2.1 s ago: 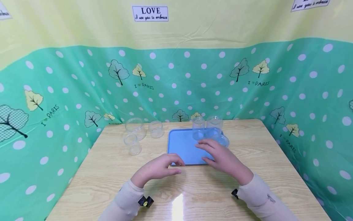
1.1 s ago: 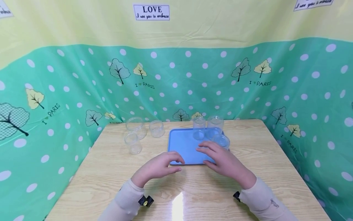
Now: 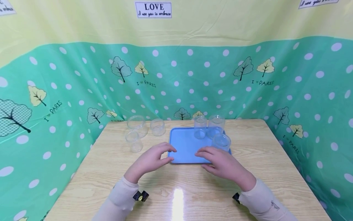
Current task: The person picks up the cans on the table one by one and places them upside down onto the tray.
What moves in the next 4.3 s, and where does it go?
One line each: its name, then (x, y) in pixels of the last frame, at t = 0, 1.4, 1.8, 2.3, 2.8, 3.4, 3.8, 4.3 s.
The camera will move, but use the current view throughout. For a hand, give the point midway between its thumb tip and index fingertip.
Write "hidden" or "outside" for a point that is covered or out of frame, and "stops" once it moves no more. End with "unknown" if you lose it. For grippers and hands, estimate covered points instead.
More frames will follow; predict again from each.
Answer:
left hand: (173, 157) (145, 140) (138, 140) (136, 141) (135, 141) (134, 141) (134, 141) (133, 138)
right hand: (196, 162) (197, 168) stops

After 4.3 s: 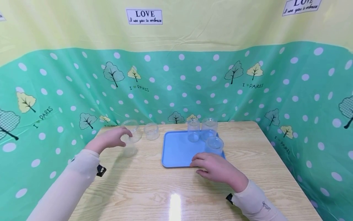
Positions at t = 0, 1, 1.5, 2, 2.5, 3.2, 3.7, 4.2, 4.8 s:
tall narrow clear plastic can: (128, 144) (136, 142) (142, 142) (149, 140) (156, 140) (169, 144) (176, 150) (181, 153) (184, 154)
left hand: (126, 142) (131, 142) (135, 143) (140, 141) (146, 143) (156, 147) (164, 152) (168, 155) (171, 156)
right hand: (192, 171) (196, 166) (197, 163) (199, 158) (200, 152) (200, 150) (201, 148) (197, 152) (194, 158)

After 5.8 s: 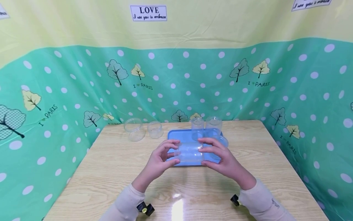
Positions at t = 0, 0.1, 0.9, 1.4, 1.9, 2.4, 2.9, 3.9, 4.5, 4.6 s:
tall narrow clear plastic can: (190, 153) (190, 153) (191, 150) (191, 149) (192, 145) (194, 139) (195, 138) (197, 144) stops
left hand: (176, 156) (176, 156) (173, 152) (171, 149) (170, 147) (171, 148) (171, 150) (173, 153) stops
right hand: (199, 159) (199, 158) (201, 156) (200, 154) (200, 148) (201, 140) (200, 139) (195, 141) stops

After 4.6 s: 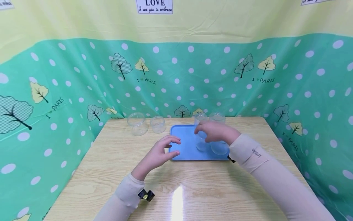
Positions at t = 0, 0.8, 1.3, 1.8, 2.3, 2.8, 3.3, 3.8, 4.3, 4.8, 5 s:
right hand: (199, 139) (199, 140) (199, 139) (199, 139) (197, 140) (195, 140) (197, 139) (200, 144) (200, 149) (202, 151) (202, 151)

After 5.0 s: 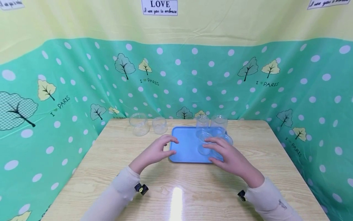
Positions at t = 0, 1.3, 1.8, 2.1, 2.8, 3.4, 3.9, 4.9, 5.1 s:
short clear plastic can: (160, 126) (160, 126) (160, 126) (160, 126) (161, 127) (161, 125) (163, 123) (169, 130) (171, 131)
left hand: (175, 149) (171, 128) (168, 121) (166, 122) (164, 123) (164, 123) (164, 121) (169, 130) (171, 131)

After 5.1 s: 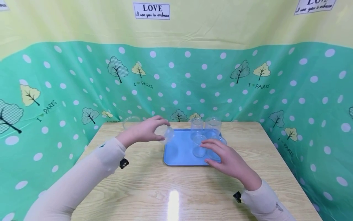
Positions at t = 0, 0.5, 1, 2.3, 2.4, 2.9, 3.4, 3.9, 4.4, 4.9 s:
short clear plastic can: (164, 134) (168, 135) (173, 139) (179, 146) (180, 147) (183, 150) (185, 152) (189, 155) stops
left hand: (165, 133) (168, 135) (171, 137) (172, 146) (172, 148) (174, 152) (176, 154) (179, 156) (180, 158) (181, 159)
right hand: (202, 155) (202, 154) (202, 152) (202, 152) (201, 152) (201, 153) (199, 155) (198, 158) (196, 162) (195, 162)

